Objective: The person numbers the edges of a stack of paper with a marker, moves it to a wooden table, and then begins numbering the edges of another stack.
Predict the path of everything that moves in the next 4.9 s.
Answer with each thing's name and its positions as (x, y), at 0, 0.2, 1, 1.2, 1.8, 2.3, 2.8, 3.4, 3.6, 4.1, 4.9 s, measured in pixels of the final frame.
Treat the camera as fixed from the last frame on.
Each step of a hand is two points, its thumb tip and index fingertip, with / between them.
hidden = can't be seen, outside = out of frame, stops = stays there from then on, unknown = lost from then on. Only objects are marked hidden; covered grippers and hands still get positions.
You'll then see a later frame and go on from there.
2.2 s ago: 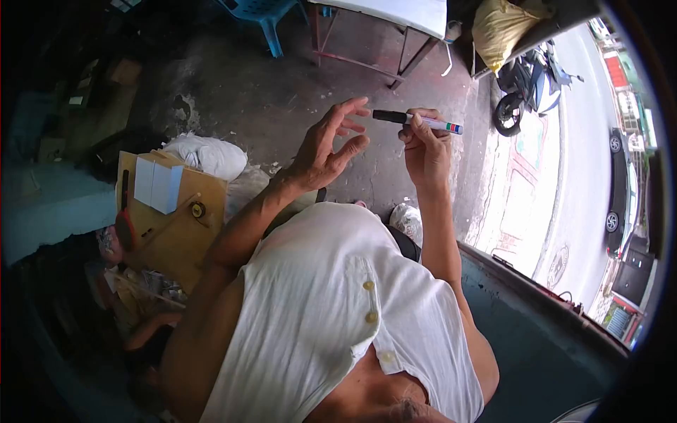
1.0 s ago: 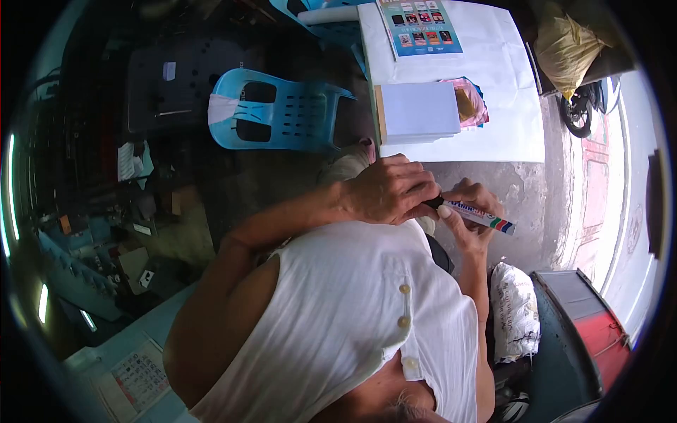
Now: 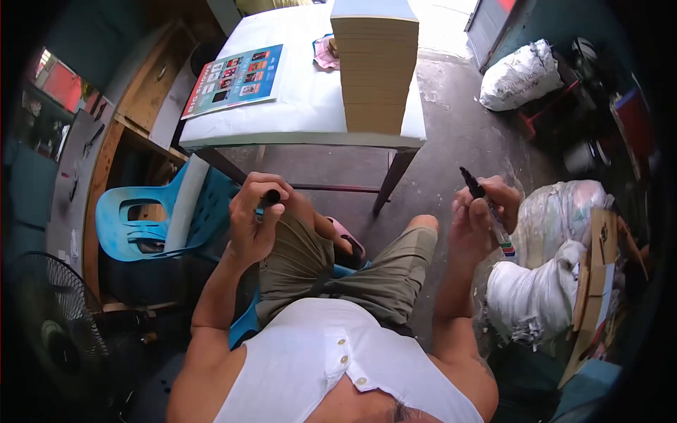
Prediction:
white Artline marker: (490, 214) (461, 298) (446, 14) (444, 18) (437, 99) (423, 66) (414, 63) (432, 56) (424, 54) (423, 55) (412, 63)
black marker cap: (272, 197) (218, 203) hidden hidden hidden outside outside outside outside outside outside
left hand: (284, 201)/(281, 194) (223, 207)/(234, 203) outside outside outside outside/(419, 4) (420, 9)/(428, 11) (421, 7)/(430, 11) (425, 7)/(429, 11) (418, 9)/(432, 11) outside/(414, 4)
right hand: (476, 204)/(488, 186) (451, 280)/(467, 253) outside outside (419, 69)/(441, 61) (400, 49)/(413, 34) (391, 54)/(406, 34) (413, 46)/(421, 35) (404, 42)/(412, 32) (403, 44)/(411, 32) (389, 52)/(404, 40)

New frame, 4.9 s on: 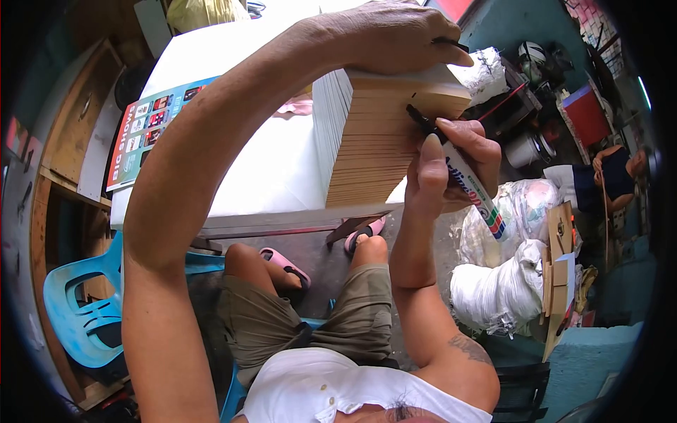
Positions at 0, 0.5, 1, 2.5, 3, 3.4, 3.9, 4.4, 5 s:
white Artline marker: (460, 170) (463, 168) (466, 173) (453, 186) (452, 183) (453, 184) (444, 186) (442, 186) (464, 186)
left hand: (470, 57)/(443, 51) (470, 59)/(440, 53) (447, 54)/(425, 51) (470, 56)/(444, 54) (468, 56)/(440, 51) (467, 56)/(438, 50) (470, 54)/(439, 52) (467, 51)/(443, 53) (462, 52)/(449, 53)
right hand: (428, 145)/(449, 126) (426, 143)/(448, 122) (439, 148)/(453, 126) (417, 156)/(444, 140) (416, 153)/(440, 134) (419, 154)/(441, 136) (403, 157)/(432, 140) (414, 154)/(437, 139) (451, 177)/(465, 153)

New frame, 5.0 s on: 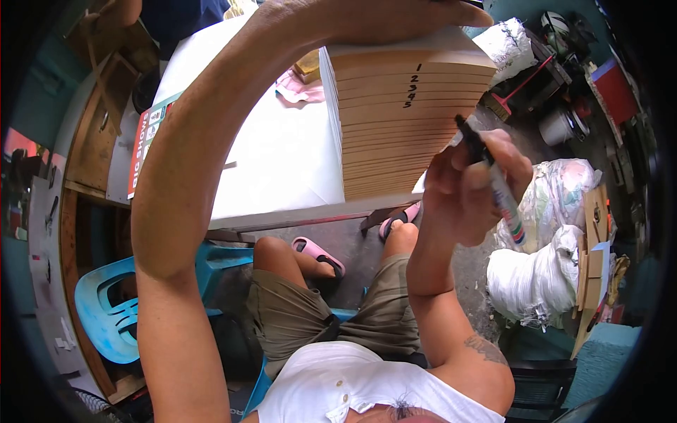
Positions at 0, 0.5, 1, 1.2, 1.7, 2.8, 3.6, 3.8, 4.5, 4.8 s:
white Artline marker: (493, 180) (453, 187) (450, 184) (452, 185) (453, 193) (444, 194) (446, 193) (446, 196) (495, 274) (513, 237)
left hand: (476, 12)/(463, 18) (486, 14)/(467, 21) (486, 10)/(467, 22) (481, 11)/(463, 20) (474, 10)/(456, 13) (472, 12)/(446, 5) (475, 11)/(446, 8) (476, 12)/(447, 6) (200, 201)/(223, 176) (252, 285)/(252, 279)
right hand: (477, 169)/(494, 137) (412, 147)/(447, 138) (427, 147)/(445, 132) (415, 144)/(447, 138) (423, 160)/(447, 147) (406, 147)/(441, 140) (415, 149)/(444, 135) (413, 151)/(442, 138) (490, 245)/(494, 245) (506, 212)/(512, 205)

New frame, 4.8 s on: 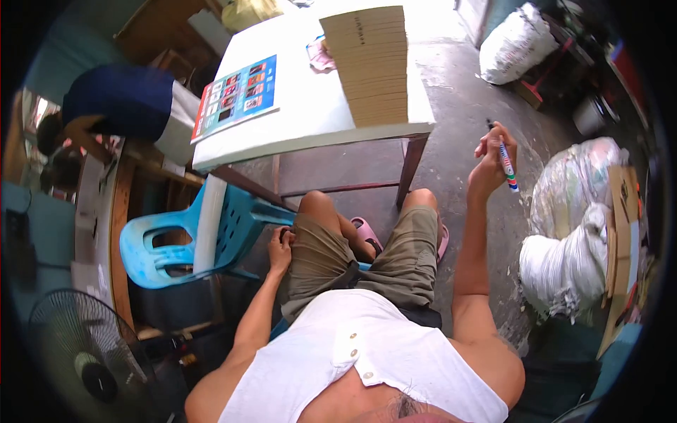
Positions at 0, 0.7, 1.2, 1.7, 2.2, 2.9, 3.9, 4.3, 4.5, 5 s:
white Artline marker: (505, 159) (445, 105) (468, 109) (474, 110) (462, 106) (443, 101) (459, 126) (407, 84) (404, 82) (403, 77)
blue plastic chair with white patch on backrest: (279, 328) (300, 354) (317, 350) (289, 358) (271, 356) (271, 329) (249, 294) stops
left hand: (286, 227)/(287, 223) (304, 259)/(299, 257) (279, 282)/(278, 286) (243, 312)/(243, 315) (278, 299)/(274, 302) (278, 302)/(278, 303) outside outside stops
right hand: (493, 135)/(497, 128) (427, 118)/(422, 106) (443, 126)/(449, 116) (456, 109)/(459, 109) (449, 99)/(457, 89) (430, 101)/(443, 78) (443, 100)/(452, 93) (370, 68)/(382, 60) (365, 64)/(376, 56) (368, 55)/(379, 49)

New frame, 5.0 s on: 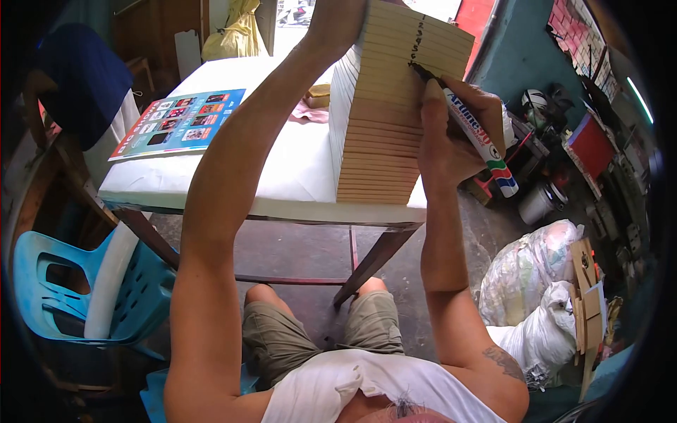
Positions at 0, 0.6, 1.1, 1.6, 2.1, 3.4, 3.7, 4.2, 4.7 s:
white Artline marker: (470, 127) (463, 134) (445, 137) (459, 136) (457, 136) (454, 143) (453, 143) (449, 150) (452, 149)
right hand: (429, 86)/(451, 82) (423, 92)/(446, 82) (420, 97)/(439, 93) (425, 93)/(439, 92) (423, 92)/(438, 93) (422, 97)/(436, 100) (422, 100)/(435, 101) (417, 109)/(432, 109) (420, 109)/(435, 108)

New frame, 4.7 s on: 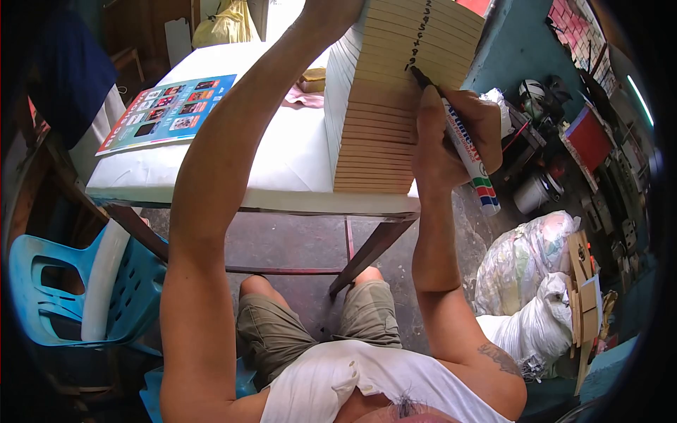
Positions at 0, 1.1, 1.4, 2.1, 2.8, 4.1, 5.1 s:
white Artline marker: (460, 137) (455, 142) (455, 142) (450, 148) (453, 174) (440, 161) (435, 164)
right hand: (426, 93)/(442, 92) (421, 99)/(439, 98) (423, 98)/(439, 98) (418, 104)/(436, 99) (426, 137)/(447, 131) (415, 114)/(433, 114) (410, 122)/(429, 121)

